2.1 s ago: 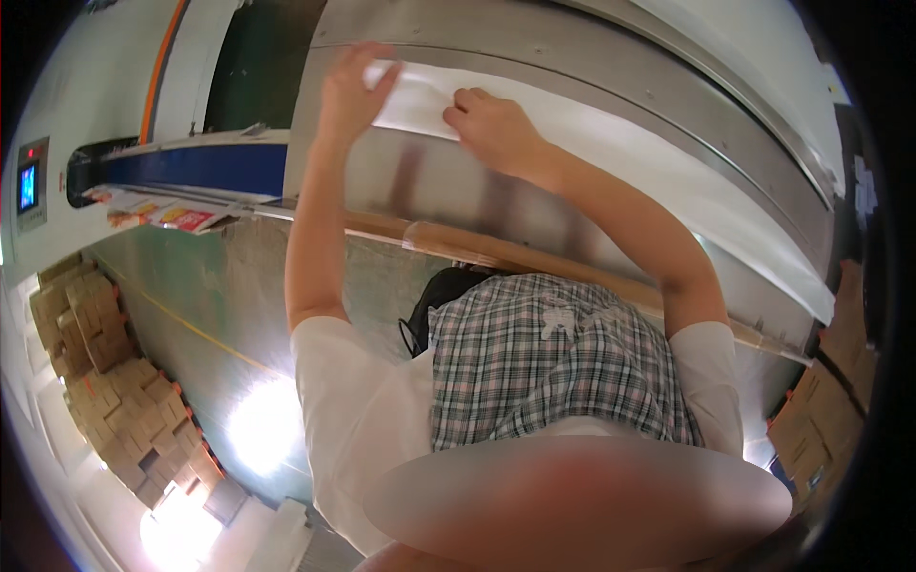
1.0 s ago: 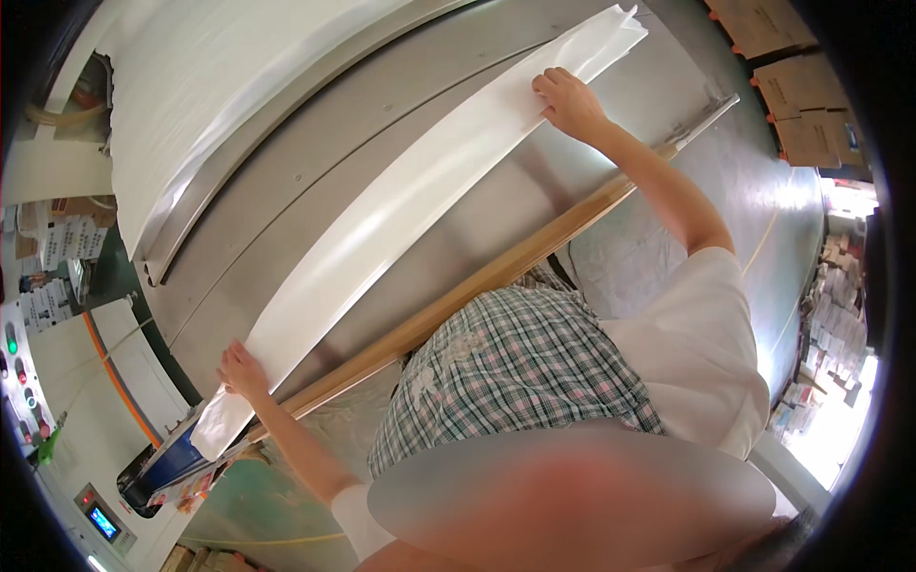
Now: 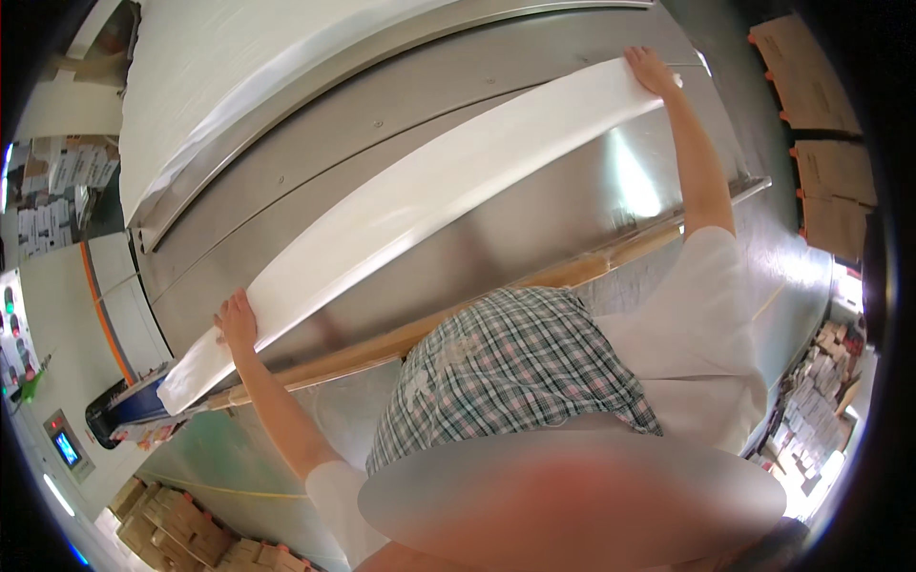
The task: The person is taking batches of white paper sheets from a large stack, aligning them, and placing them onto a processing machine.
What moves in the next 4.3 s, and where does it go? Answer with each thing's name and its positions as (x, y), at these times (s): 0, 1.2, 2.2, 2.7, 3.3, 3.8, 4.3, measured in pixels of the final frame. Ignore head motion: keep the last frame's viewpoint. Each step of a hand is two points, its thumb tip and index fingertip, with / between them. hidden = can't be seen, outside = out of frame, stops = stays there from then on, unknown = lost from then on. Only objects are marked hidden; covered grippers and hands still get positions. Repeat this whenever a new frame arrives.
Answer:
long batch of white paper sheets: (415, 193) (267, 358) (212, 380) (187, 393) (172, 406) (161, 417) (191, 381)
left hand: (239, 291)/(234, 293) (275, 339)/(254, 330) (199, 354)/(185, 354) (150, 376)/(151, 381) (171, 359)/(175, 361) (200, 358)/(194, 349) (222, 350)/(210, 333)
right hand: (627, 55)/(633, 47) (493, 218)/(481, 197) (343, 305)/(320, 279) (519, 235)/(496, 215) (480, 237)/(461, 219) (318, 318)/(319, 293) (254, 342)/(259, 320)

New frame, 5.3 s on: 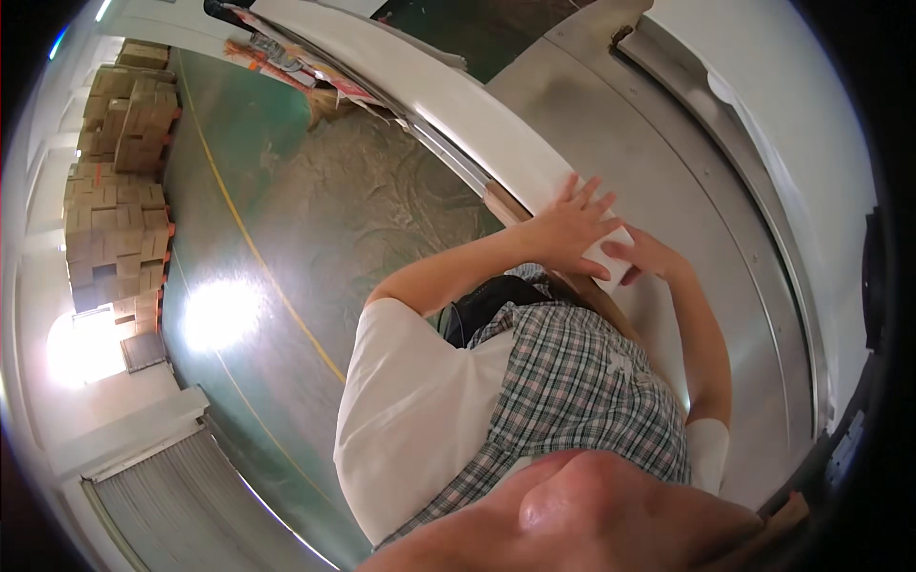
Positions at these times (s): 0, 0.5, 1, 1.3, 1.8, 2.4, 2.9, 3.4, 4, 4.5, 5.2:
long batch of white paper sheets: (448, 103) outside outside outside outside outside hidden hidden hidden hidden hidden
long batch of white paper sheets: hidden hidden hidden hidden (764, 158) (773, 158) (759, 167) (776, 204) (794, 252) (807, 267) (749, 387)
left hand: (605, 277)/(622, 220) (624, 139)/(623, 122) (635, 5)/(634, 8) outside/(638, 1) (637, 8)/(641, 13) (725, 124)/(735, 89) (711, 129)/(725, 94) (685, 103)/(699, 66) (628, 67)/(650, 38) (636, 44)/(655, 19) (587, 128)/(605, 90)
right hand: (607, 247)/(604, 232) (717, 245)/(719, 246) (723, 267)/(725, 272) (723, 270)/(724, 275) (724, 267)/(726, 272) (726, 258)/(728, 260) (754, 121)/(756, 125) (819, 259)/(825, 257) (825, 406)/(836, 379) (836, 406)/(850, 401) (771, 499)/(786, 493)

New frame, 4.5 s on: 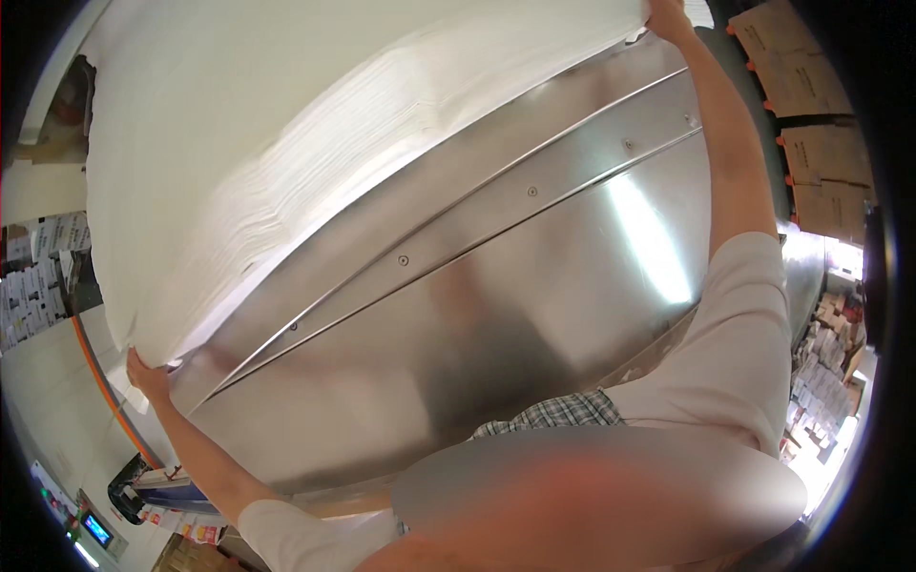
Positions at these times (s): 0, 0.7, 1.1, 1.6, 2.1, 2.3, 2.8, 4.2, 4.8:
long batch of white paper sheets: (358, 136) (457, 395) (473, 411) (449, 356) (415, 343) (384, 415) (339, 429) (286, 425) (310, 444)
left hand: (158, 358)/(132, 343) (218, 479)/(193, 476) (269, 493)/(248, 483) (232, 447)/(232, 419) (298, 479)/(294, 471) (322, 481)/(318, 474) (300, 476)/(282, 467) (244, 450)/(249, 447) (241, 474)/(241, 464)
right hand: (645, 22)/outside (750, 188)/(754, 164) (731, 253)/(727, 231) (725, 190)/(699, 175) (673, 173)/(663, 154) (521, 327)/(500, 322) (297, 455)/(273, 460) (211, 449)/(216, 416) (232, 478)/(233, 454)

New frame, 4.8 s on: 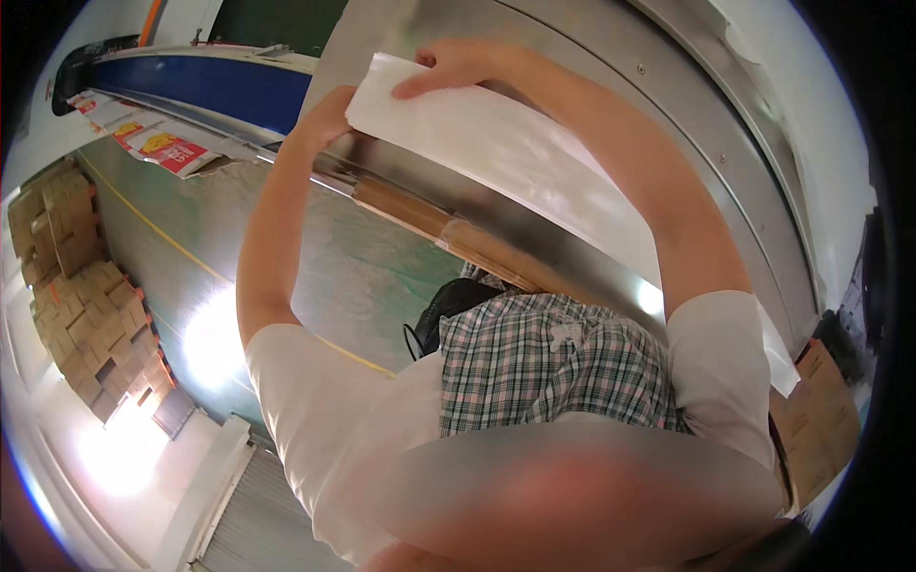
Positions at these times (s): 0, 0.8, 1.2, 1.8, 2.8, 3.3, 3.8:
long batch of white paper sheets: (587, 193) (646, 243) (698, 254) (715, 265) (718, 265) (706, 249) (644, 269)
left hand: (376, 111)/(381, 101) (399, 80)/(390, 83) (449, 77)/(432, 63) (562, 126)/(525, 103) (564, 121)/(524, 100) (561, 122)/(522, 104) (529, 187)/(529, 162)
right hand: (401, 99)/(415, 81) (702, 295)/(708, 283) (766, 335)/(772, 328) (786, 330)/(787, 327) (777, 352)/(779, 345) (790, 311)/(789, 307) (741, 353)/(741, 322)

